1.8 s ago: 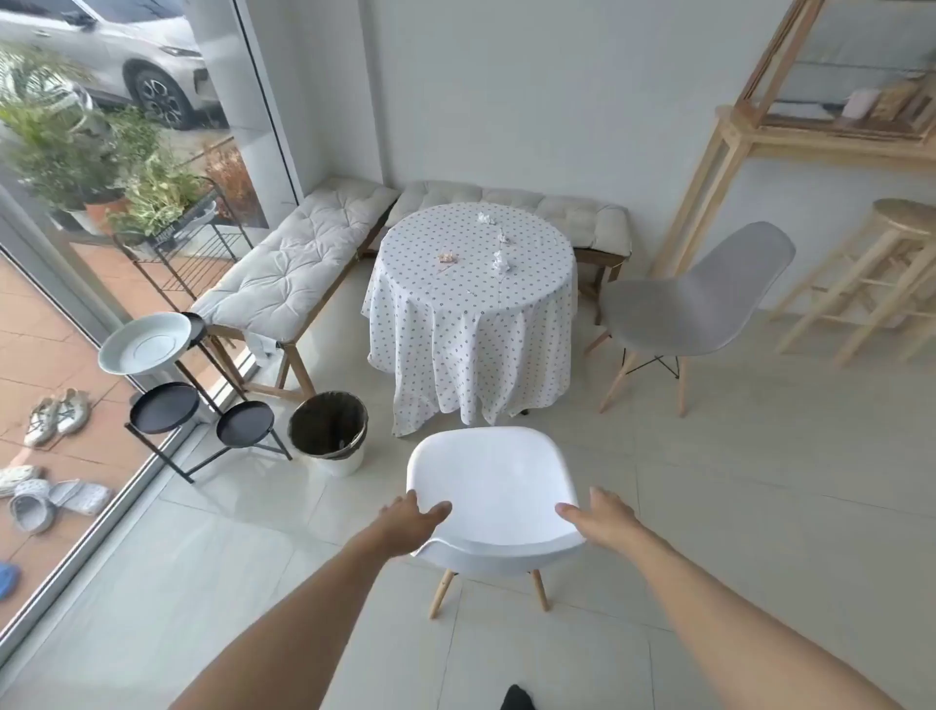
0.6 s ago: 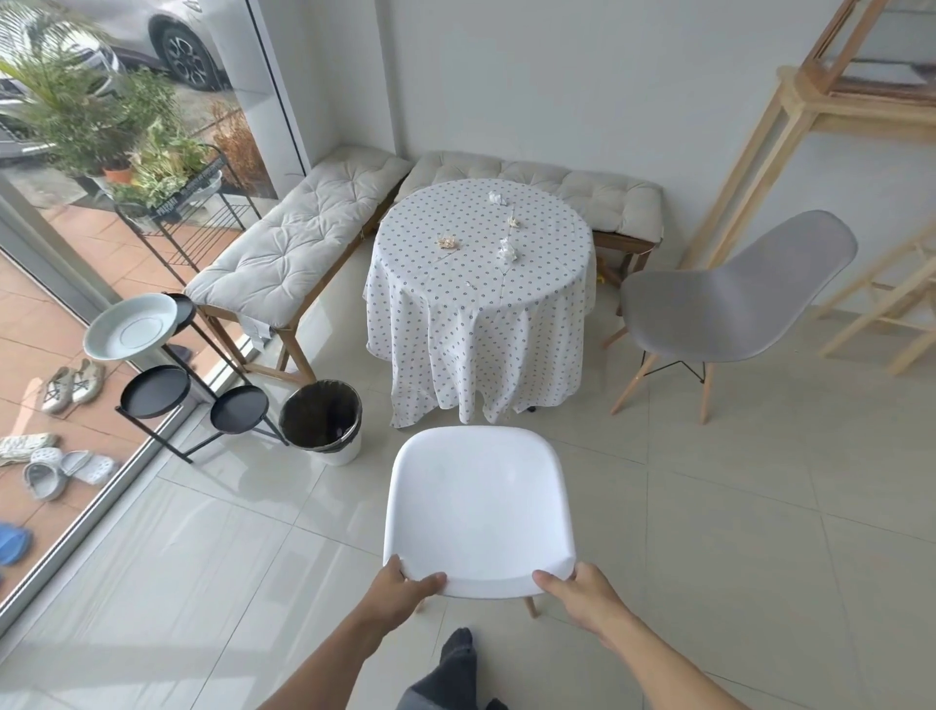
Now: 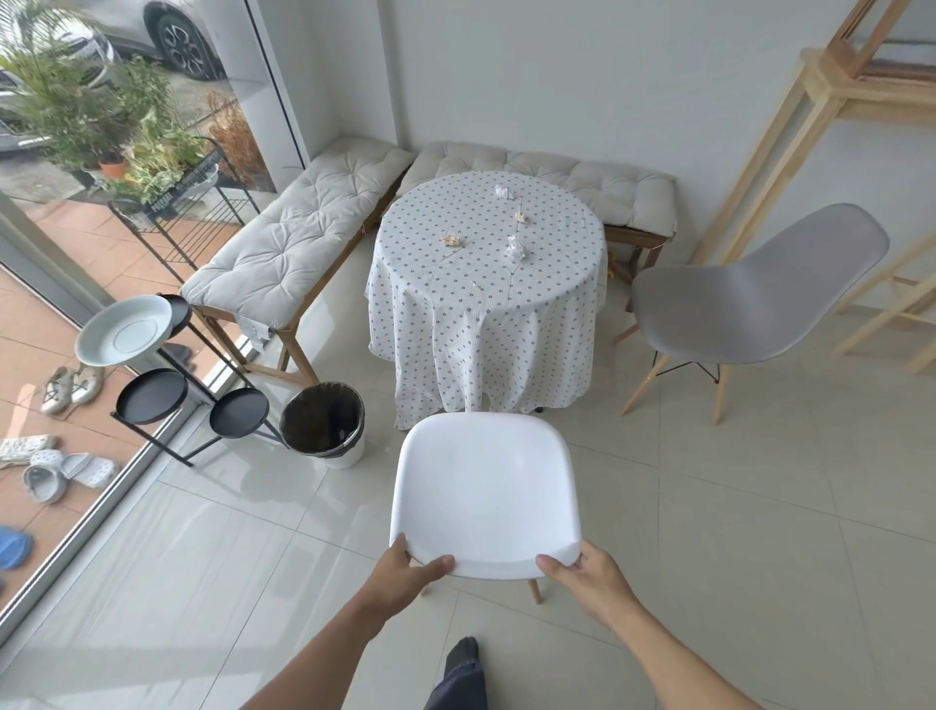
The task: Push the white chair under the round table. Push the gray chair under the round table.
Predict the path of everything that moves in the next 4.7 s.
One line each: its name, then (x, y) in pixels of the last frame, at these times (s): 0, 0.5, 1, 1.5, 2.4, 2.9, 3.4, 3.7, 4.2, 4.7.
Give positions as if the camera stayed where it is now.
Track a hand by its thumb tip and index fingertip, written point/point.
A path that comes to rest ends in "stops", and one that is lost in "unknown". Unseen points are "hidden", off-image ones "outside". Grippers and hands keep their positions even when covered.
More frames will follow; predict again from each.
white chair: (486, 498) (485, 456) (484, 404) (482, 376) (500, 375) stops
left hand: (457, 558)/(434, 543) (456, 495)/(435, 490) (455, 411)/(439, 412) (451, 365)/(437, 370) (463, 335)/(430, 322) (598, 335)/(549, 320) (758, 300)/(699, 280) (778, 284)/(720, 271) (785, 249)/(731, 249) (823, 238)/(771, 250)
right hand: (536, 562)/(562, 567) (530, 497)/(554, 512) (523, 418)/(546, 432) (514, 369)/(531, 391) (539, 342)/(560, 349) (690, 335)/(699, 333) (856, 296)/(849, 288) (872, 263)/(862, 258) (840, 206)/(825, 205) (835, 210)/(817, 210)

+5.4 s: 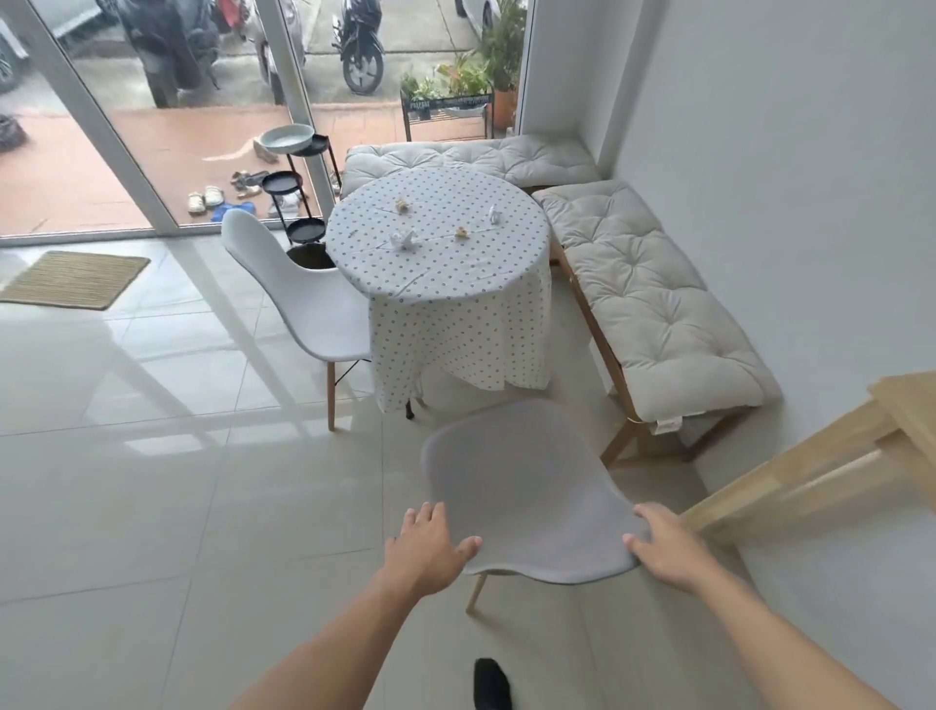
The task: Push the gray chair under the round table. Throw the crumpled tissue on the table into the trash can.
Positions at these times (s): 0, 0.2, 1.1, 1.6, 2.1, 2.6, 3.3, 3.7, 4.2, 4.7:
gray chair: (529, 498) (535, 497) (532, 498) (526, 455) (506, 398) (492, 369) stops
left hand: (476, 535)/(437, 501) (509, 551)/(467, 523) (580, 546)/(543, 545) (555, 473)/(520, 486) (515, 394)/(488, 416) (500, 347)/(470, 376) (477, 340)/(445, 353) (453, 294)/(410, 289) (416, 240)/(374, 235) (410, 216)/(381, 209)
right hand: (626, 537)/(637, 514) (636, 536)/(649, 515) (646, 526)/(644, 523) (618, 470)/(617, 469) (574, 388)/(597, 397) (549, 344)/(577, 355) (541, 335)/(567, 337) (512, 283)/(532, 271) (474, 224)/(495, 221) (460, 206)/(480, 207)

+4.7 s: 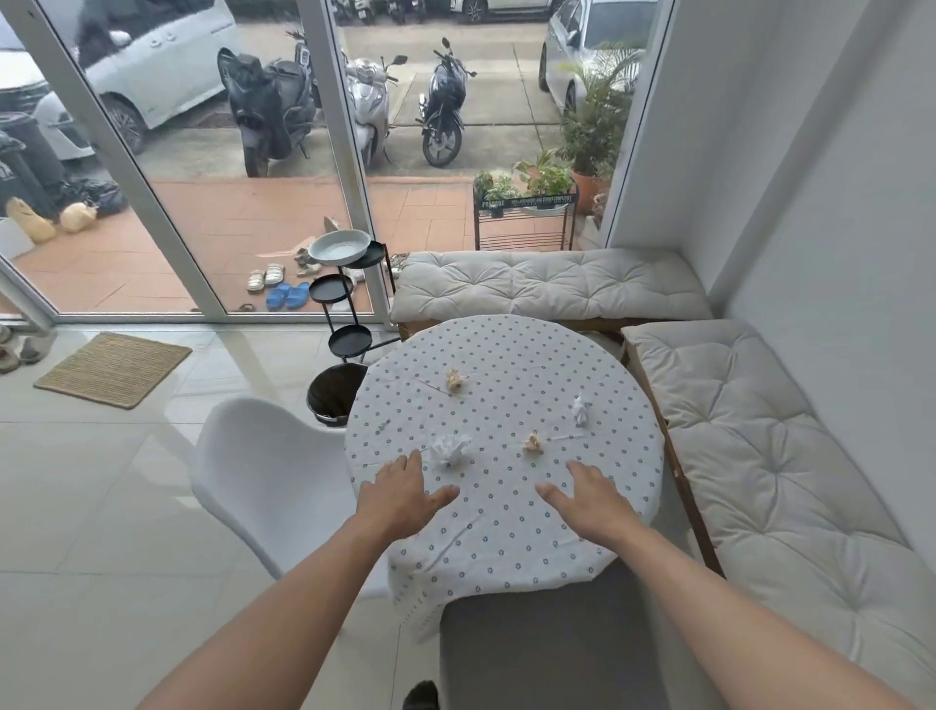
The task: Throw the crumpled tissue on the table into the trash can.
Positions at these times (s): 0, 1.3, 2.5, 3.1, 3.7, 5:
large white crumpled tissue: (449, 452) (464, 379) (431, 381) (282, 390) (183, 333) (316, 358)
small white crumpled tissue: (581, 411) (581, 411) (522, 409) (391, 424) (269, 362) (335, 371)
small orange-stained crumpled tissue: (532, 444) (551, 412) hidden hidden hidden hidden
left hand: (456, 485)/(415, 448) (460, 386)/(458, 385) (430, 389)/(425, 392) (286, 397)/(284, 397) (180, 341)/(189, 339) (314, 357)/(316, 360)
right hand: (539, 480)/(569, 459) (555, 410)/(552, 413) (517, 411)/(521, 404) (381, 423)/(388, 419) (251, 363)/(261, 363) (330, 365)/(334, 371)

